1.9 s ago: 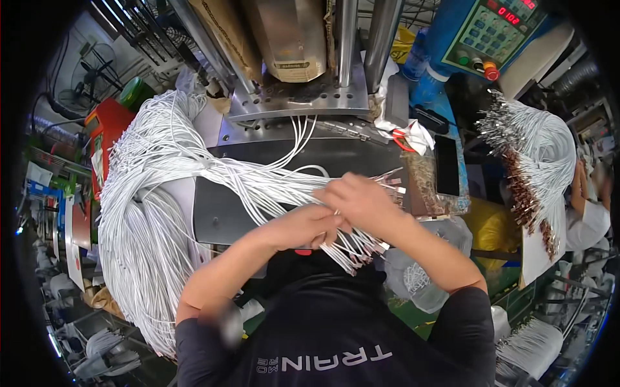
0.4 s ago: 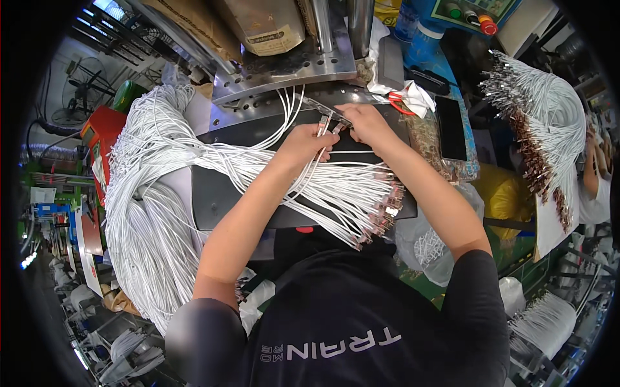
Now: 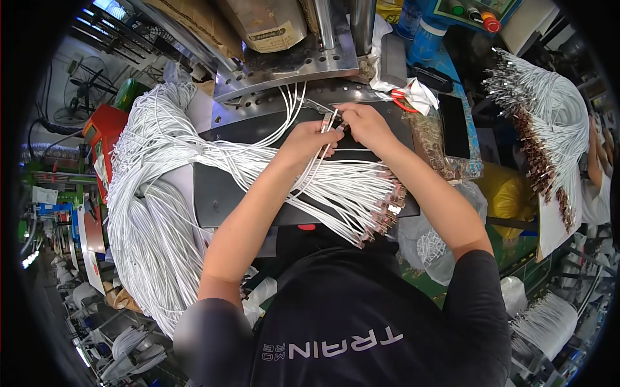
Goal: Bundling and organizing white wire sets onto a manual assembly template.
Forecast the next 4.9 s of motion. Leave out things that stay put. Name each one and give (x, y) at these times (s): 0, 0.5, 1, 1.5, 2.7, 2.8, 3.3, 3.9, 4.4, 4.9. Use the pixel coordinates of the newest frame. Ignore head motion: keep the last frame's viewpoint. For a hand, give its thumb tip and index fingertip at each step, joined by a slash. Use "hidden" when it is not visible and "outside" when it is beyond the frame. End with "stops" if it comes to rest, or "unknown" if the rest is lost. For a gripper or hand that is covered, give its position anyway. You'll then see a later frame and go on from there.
metal template bar: (325, 108) (333, 111) (340, 115) (339, 115) (333, 120) (333, 120) (317, 109) hidden hidden hidden
metal template bar: hidden hidden hidden hidden (291, 85) (299, 90) (334, 90) stops
set of four white cables: (292, 108) (292, 108) (292, 108) (292, 108) (119, 136) (152, 114) hidden hidden hidden hidden
set of four white cables: (323, 147) (323, 149) (326, 150) (323, 151) (329, 155) (329, 155) (316, 139) (311, 88) (298, 97) (293, 106)
white plastic runner: hidden hidden hidden hidden (300, 77) (311, 93) (326, 101) stops
left hand: (341, 134)/(338, 138) (334, 127)/(338, 134) (330, 127)/(331, 135) (311, 127)/(314, 135) (111, 116)/(103, 116) (181, 129)/(175, 119) (325, 163)/(320, 158) (307, 76)/(301, 87) (282, 72)/(279, 51) (275, 121)/(277, 117)
right hand: (345, 111)/(337, 109) (343, 124)/(339, 113) (340, 130)/(339, 119) (341, 131)/(342, 123) (318, 59)/(321, 50) (330, 81)/(333, 68) (353, 117)/(355, 109) (319, 31)/(323, 28) (292, 75)/(290, 53) (363, 90)/(363, 74)

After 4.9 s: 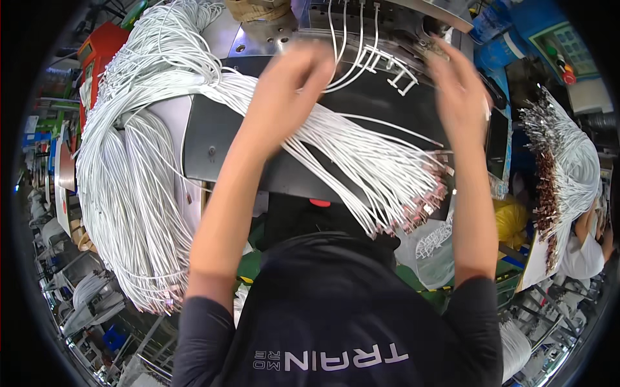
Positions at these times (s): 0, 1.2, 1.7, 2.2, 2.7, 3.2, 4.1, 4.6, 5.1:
set of four white cables: hidden hidden hidden hidden hidden hidden (369, 83) (366, 155) (350, 95)
large bundle of white cables: (329, 150) (329, 150) (329, 150) (312, 145) (335, 147) (324, 135) (348, 158) stops
left hand: (327, 65)/(327, 62) (253, 191)/(262, 193) (375, 180)/(383, 128) (260, 102)/(257, 86) (325, 149)/(320, 127) (313, 100)/(298, 101) (308, 74)/(301, 81) (387, 164)/(389, 184) (368, 67)/(379, 76)
right hand: (437, 72)/(439, 56) (408, 227)/(418, 213) (430, 129)/(423, 110) (498, 238)/(492, 230) (425, 180)/(454, 134) (372, 106)/(377, 84) (402, 111)/(405, 103) (382, 146)/(375, 125) (395, 127)/(392, 118)

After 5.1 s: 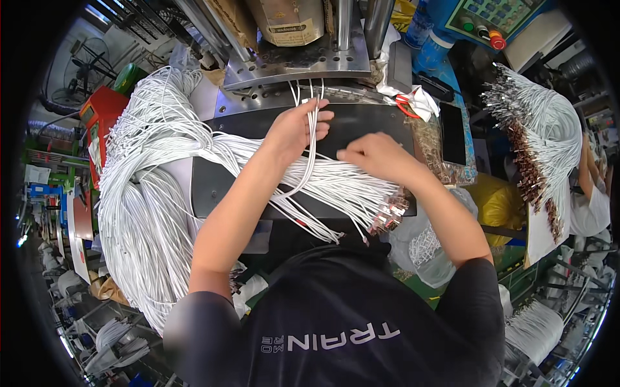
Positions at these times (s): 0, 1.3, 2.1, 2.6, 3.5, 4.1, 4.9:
metal template bar: (349, 94) (340, 107) (345, 121) (344, 120) (339, 128) stops
set of four white cables: (306, 94) (306, 94) (306, 94) (306, 94) (297, 87) (186, 84) (138, 100)
set of four white cables: (313, 131) (319, 150) (322, 155) (323, 156) (331, 162) stops
white plastic runner: hidden hidden hidden hidden hidden (309, 90) (329, 111)
left hand: (319, 105)/(331, 109) (331, 127)/(332, 134) (330, 128)/(331, 135) (323, 133)/(324, 147) (310, 85)/(300, 87) (127, 111)/(127, 121) (127, 100)/(113, 96)
right hand: (355, 147)/(353, 140) (353, 120)/(346, 114) (346, 135)/(348, 127) (349, 137)/(352, 127) (328, 26)/(332, 21) (330, 76)/(339, 67) (347, 100)/(356, 95)

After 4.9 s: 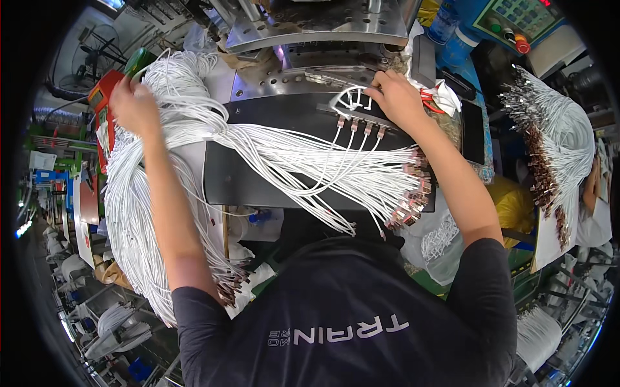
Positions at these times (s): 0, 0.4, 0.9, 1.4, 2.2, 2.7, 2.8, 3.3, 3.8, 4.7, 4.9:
metal template bar: (339, 79) (353, 83) stops
metal template bar: (362, 118) (362, 118) (347, 105) hidden hidden hidden hidden hidden hidden hidden hidden
set of four white cables: (150, 82) (177, 81) hidden hidden hidden hidden hidden hidden hidden hidden hidden
set of four white cables: (351, 153) (351, 153) (343, 135) (333, 57) (330, 76) (329, 74) (327, 86) stops
white plastic runner: (351, 101) (354, 100) (351, 95) (351, 95) (351, 95) (351, 95) (351, 95) (351, 95) (351, 95) (351, 95) (391, 123)
left hand: (139, 82)/(123, 78) (156, 93)/(149, 110) (358, 167)/(347, 160) (340, 73)/(330, 75) (318, 56)/(314, 38) (315, 54)/(312, 34) (304, 59)/(297, 44) (258, 212)/(265, 215) (268, 212)/(274, 212) (382, 175)/(372, 135) (343, 165)/(339, 128)
right hand: (370, 90)/(379, 86) (372, 88)/(379, 83) (384, 118)/(385, 109) (351, 28)/(355, 27) (326, 55)/(328, 42) (345, 60)/(348, 49) (381, 74)/(381, 64) (399, 239)/(409, 228) (419, 234)/(424, 225) (369, 119)/(363, 108) (419, 111)/(409, 107)

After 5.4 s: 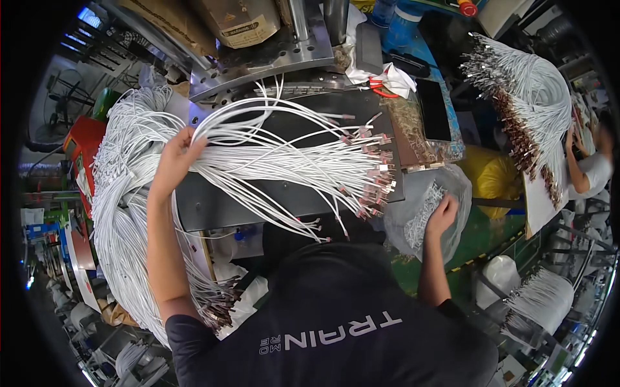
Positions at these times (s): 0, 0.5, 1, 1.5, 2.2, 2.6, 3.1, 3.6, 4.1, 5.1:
metal template bar: (295, 90) (295, 90) (295, 90) (295, 90) (295, 90) (295, 90) (308, 98) (306, 101) (310, 102) (313, 107)
set of four white cables: hidden hidden hidden hidden (305, 163) (298, 151) (296, 139) (299, 141) (296, 142) (302, 144)
large bundle of white cables: (281, 160) (277, 168) (284, 161) (281, 164) (306, 172) stops
left hand: (213, 149)/(211, 140) (226, 120)/(228, 115) (240, 143)/(238, 142) (256, 141)/(251, 139) (297, 155)/(307, 172) (312, 121)/(325, 124) (305, 114)/(310, 119) (312, 117)/(316, 122) (309, 116)/(315, 123) (303, 118)/(305, 129)
right hand: (443, 198)/(442, 197) (304, 102)/(293, 52) (339, 109)/(332, 84) (323, 138)/(316, 117) (327, 134)/(320, 126) (317, 100)/(303, 91) (324, 101)/(313, 83) (319, 109)/(315, 108) (316, 112)/(311, 103) unknown

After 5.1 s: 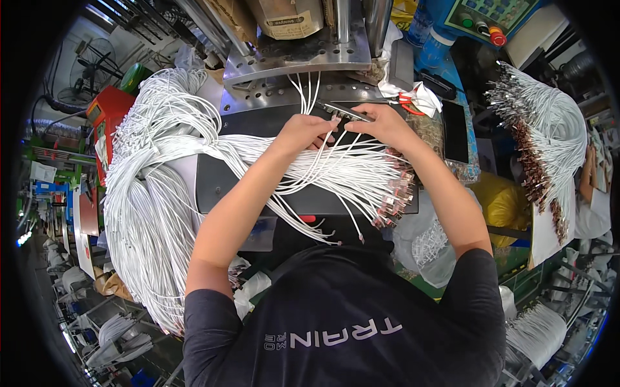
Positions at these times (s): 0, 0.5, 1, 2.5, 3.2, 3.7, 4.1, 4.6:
set of four white cables: (327, 147) (327, 150) (333, 156) (302, 81) (306, 95) (309, 84) stops
left hand: (333, 122)/(333, 133) (327, 128)/(324, 139) (299, 66)/(310, 76) (317, 97)/(306, 103) (297, 65)/(295, 44) (294, 80)/(288, 70) (248, 225)/(261, 231) (261, 219)/(262, 217)

